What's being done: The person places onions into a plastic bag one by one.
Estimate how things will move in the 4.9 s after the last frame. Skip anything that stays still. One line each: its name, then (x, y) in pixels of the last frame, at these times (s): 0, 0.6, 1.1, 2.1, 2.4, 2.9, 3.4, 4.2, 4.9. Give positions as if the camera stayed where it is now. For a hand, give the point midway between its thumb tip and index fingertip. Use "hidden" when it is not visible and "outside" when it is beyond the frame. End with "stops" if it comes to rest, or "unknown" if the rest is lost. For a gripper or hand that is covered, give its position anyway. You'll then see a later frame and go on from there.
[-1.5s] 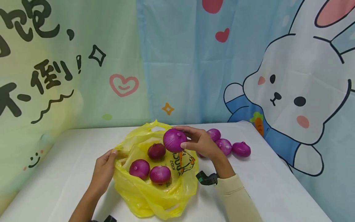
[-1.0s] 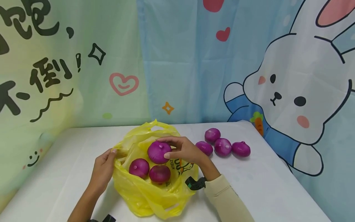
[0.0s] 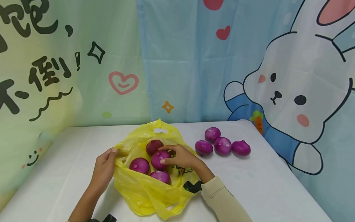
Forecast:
purple onion: (204, 147) (204, 147) (204, 147) (204, 147) (204, 147) (204, 147) (203, 148) (203, 149) (200, 136)
right hand: (165, 154) (163, 158) (168, 151) (195, 134) (199, 133) (206, 132) (203, 141) (200, 143) (200, 130)

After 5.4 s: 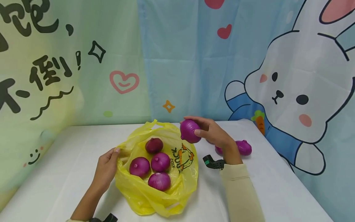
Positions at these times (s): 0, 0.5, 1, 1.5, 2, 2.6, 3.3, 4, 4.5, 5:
purple onion: (190, 131) (171, 137) (147, 152) (142, 149) (146, 148) (137, 153) stops
right hand: (192, 125) (173, 131) (147, 147) (143, 144) (146, 145) (149, 147) (159, 151) (179, 147) (197, 137) (214, 137)

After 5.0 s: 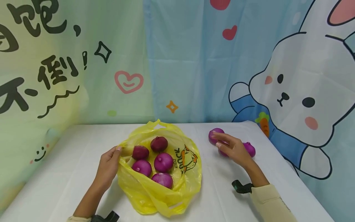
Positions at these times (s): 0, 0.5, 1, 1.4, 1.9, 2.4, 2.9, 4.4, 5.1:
purple onion: (224, 150) (224, 150) (228, 147) (224, 149) (222, 150) (216, 143) (206, 138) (167, 150) (171, 150)
right hand: (218, 139) (230, 140) (229, 141) (223, 146) (223, 146) (218, 140) (210, 134) (173, 144) (175, 146)

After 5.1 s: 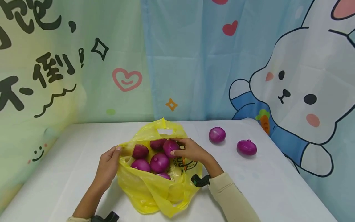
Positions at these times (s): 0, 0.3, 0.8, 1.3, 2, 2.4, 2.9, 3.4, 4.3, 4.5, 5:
purple onion: (171, 149) (170, 155) stops
purple onion with a pale patch: (217, 135) (217, 135) (217, 135) (217, 135) (217, 135) (217, 135) (217, 135) (215, 136) (208, 122) (205, 121) (191, 124)
right hand: (174, 145) (172, 150) (173, 149) (182, 140) (202, 125) (214, 123) (218, 125) (217, 132) (212, 118) (210, 118) (196, 122)

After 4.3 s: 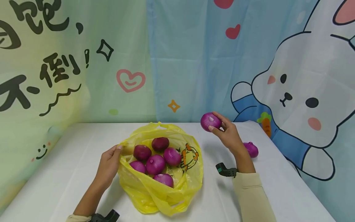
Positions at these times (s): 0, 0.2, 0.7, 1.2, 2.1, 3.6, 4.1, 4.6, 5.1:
purple onion with a pale patch: (211, 122) (208, 121) (194, 124) (177, 135) (166, 150) (155, 147) stops
right hand: (214, 120) (212, 119) (199, 123) (182, 134) (170, 147) (180, 143) (206, 138) (239, 129) (247, 139)

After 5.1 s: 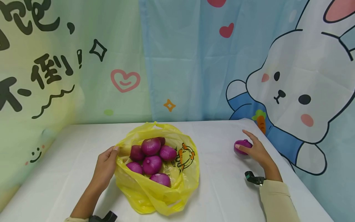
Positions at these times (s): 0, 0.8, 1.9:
purple onion: (243, 147) (231, 134) (179, 135)
right hand: (242, 137) (232, 128) (181, 132)

